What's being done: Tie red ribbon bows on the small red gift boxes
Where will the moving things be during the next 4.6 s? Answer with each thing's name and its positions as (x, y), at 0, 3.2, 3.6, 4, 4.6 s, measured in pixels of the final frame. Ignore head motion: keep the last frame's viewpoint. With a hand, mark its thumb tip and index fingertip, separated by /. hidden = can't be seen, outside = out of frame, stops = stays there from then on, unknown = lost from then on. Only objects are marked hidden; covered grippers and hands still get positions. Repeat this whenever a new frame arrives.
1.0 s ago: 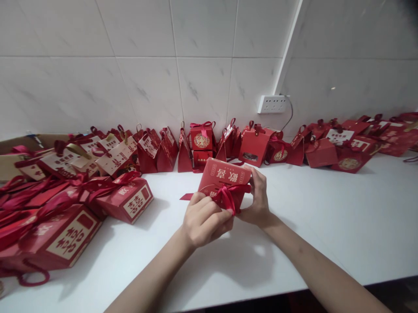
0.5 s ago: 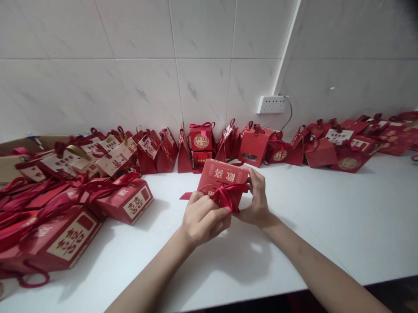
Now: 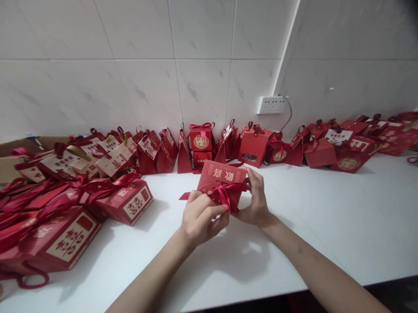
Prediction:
left hand: (223, 207)/(226, 211) outside outside outside outside

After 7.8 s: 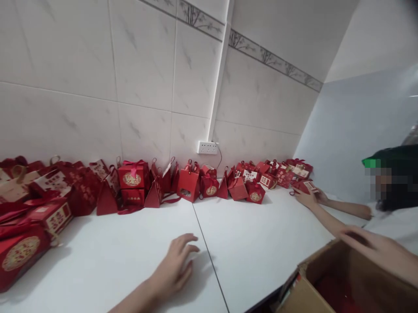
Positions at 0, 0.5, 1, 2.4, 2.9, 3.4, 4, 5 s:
small red gift box with round gold emblem and ribbon: (210, 186) (204, 185) (210, 204) (120, 258) (115, 259) (114, 261) (115, 261) (120, 259)
left hand: (187, 265)/(199, 256) (164, 249)/(171, 248) (167, 240)/(169, 238) (101, 228)/(108, 234) (111, 249)/(95, 267) (105, 245)/(85, 260) (102, 244)/(83, 260) (89, 244)/(67, 261)

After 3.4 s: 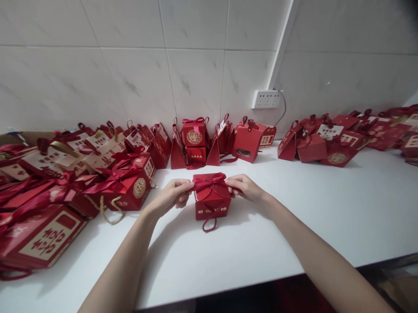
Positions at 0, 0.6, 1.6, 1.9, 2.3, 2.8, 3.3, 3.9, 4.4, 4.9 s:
small red gift box with round gold emblem and ribbon: (212, 197) (212, 197) (214, 197) (215, 196) (214, 196) (213, 199) (211, 196) (217, 193) (220, 192) (219, 196)
left hand: (197, 184)/(183, 194) (194, 183)/(181, 194) (184, 182)/(171, 193) (172, 177)/(159, 190) (160, 175)/(149, 188) (150, 174)/(142, 188) (144, 174)/(136, 186) (144, 173)/(136, 185) (143, 174)/(133, 185) (167, 169)/(170, 177)
right hand: (224, 181)/(231, 192) (229, 181)/(239, 190) (239, 175)/(253, 184) (246, 173)/(259, 180) (251, 170)/(263, 179) (265, 169)/(273, 178) (275, 166)/(281, 175) (281, 165)/(288, 176) (288, 164)/(292, 174) (265, 155)/(262, 170)

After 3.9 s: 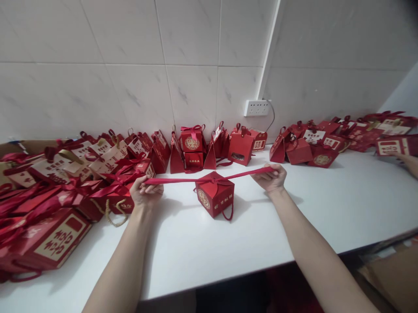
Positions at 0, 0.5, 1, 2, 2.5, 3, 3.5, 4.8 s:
small red gift box with round gold emblem and ribbon: (214, 194) (216, 193) (216, 196) (201, 223) (212, 210) (215, 206) stops
left hand: (148, 177)/(140, 189) (146, 178)/(138, 188) (168, 173)/(171, 180) (199, 195)/(205, 199) (200, 191)/(197, 193) (198, 201)/(195, 205) (202, 197)/(194, 206) (205, 195)/(197, 203)
right hand: (270, 167)/(276, 177) (275, 166)/(280, 175) (255, 159)/(254, 172) (213, 204)/(215, 198) (218, 180)/(220, 183) (221, 189)/(226, 187) (223, 184)/(229, 194) (214, 188)/(212, 190)

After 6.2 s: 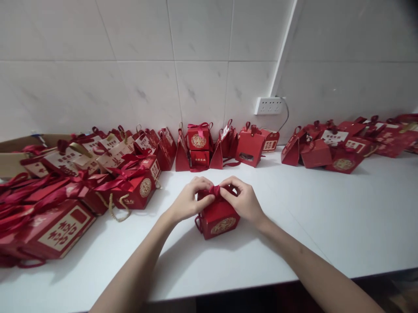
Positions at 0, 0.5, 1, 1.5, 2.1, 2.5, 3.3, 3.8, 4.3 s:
small red gift box with round gold emblem and ribbon: (217, 214) (217, 214) (217, 212) (216, 212) (216, 212) (215, 211) (217, 211) (219, 202) (220, 199)
left hand: (216, 195)/(213, 198) (215, 185)/(215, 199) (213, 185)/(218, 196) (215, 185)/(220, 197) (216, 186)/(219, 194) (214, 184)/(216, 195) (209, 188)/(207, 193) (214, 189)/(211, 196) (210, 184)/(206, 193)
right hand: (219, 189)/(219, 190) (225, 189)/(226, 188) (221, 191)/(221, 191) (220, 189)/(220, 188) (219, 189)/(222, 191) (220, 189)/(222, 191) (222, 195)/(228, 197) (222, 191)/(229, 195) (224, 183)/(232, 191)

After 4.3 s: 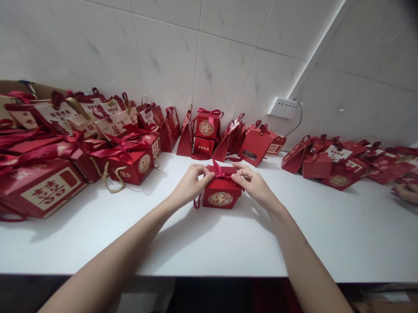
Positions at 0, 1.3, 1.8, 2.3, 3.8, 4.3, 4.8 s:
small red gift box with round gold emblem and ribbon: (221, 189) (210, 193) (210, 196) (211, 198) (219, 217) (218, 217) (220, 220)
left hand: (214, 173)/(209, 181) (213, 173)/(203, 174) (218, 179)/(207, 173) (218, 180)/(208, 175) (223, 201)/(215, 189) (223, 200)/(216, 190) (224, 208)/(216, 192)
right hand: (230, 174)/(234, 183) (233, 187)/(236, 193) (230, 203)/(232, 206) (233, 195)/(232, 200) (223, 180)/(228, 185) (234, 177)/(238, 198) (242, 204)/(258, 214)

